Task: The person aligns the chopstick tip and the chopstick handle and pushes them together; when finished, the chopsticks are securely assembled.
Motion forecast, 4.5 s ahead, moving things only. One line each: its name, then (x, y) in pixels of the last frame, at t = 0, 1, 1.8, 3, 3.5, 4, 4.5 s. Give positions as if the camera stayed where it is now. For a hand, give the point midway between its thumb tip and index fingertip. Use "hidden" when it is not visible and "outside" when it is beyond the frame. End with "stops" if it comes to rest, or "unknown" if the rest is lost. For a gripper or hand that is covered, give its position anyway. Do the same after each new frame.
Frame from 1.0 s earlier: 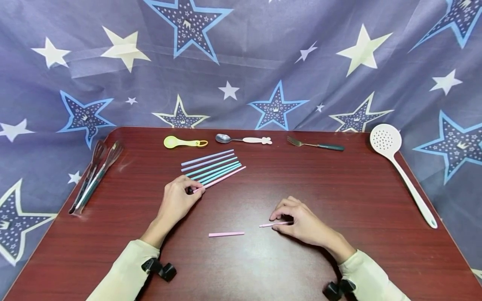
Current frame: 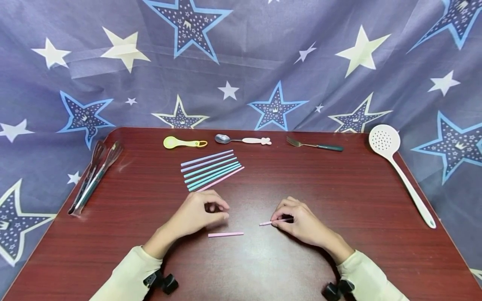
pink chopstick handle: (226, 234) (226, 220) (234, 183) (237, 187) (239, 190) (235, 192) (220, 190)
pink chopstick tip: (276, 222) (278, 216) (274, 182) (272, 187) (271, 189) (267, 190) (254, 182)
left hand: (224, 212) (229, 220) (235, 185) (239, 188) (241, 190) (237, 191) (217, 190)
right hand: (268, 222) (269, 216) (266, 183) (262, 188) (261, 190) (256, 190) (259, 179)

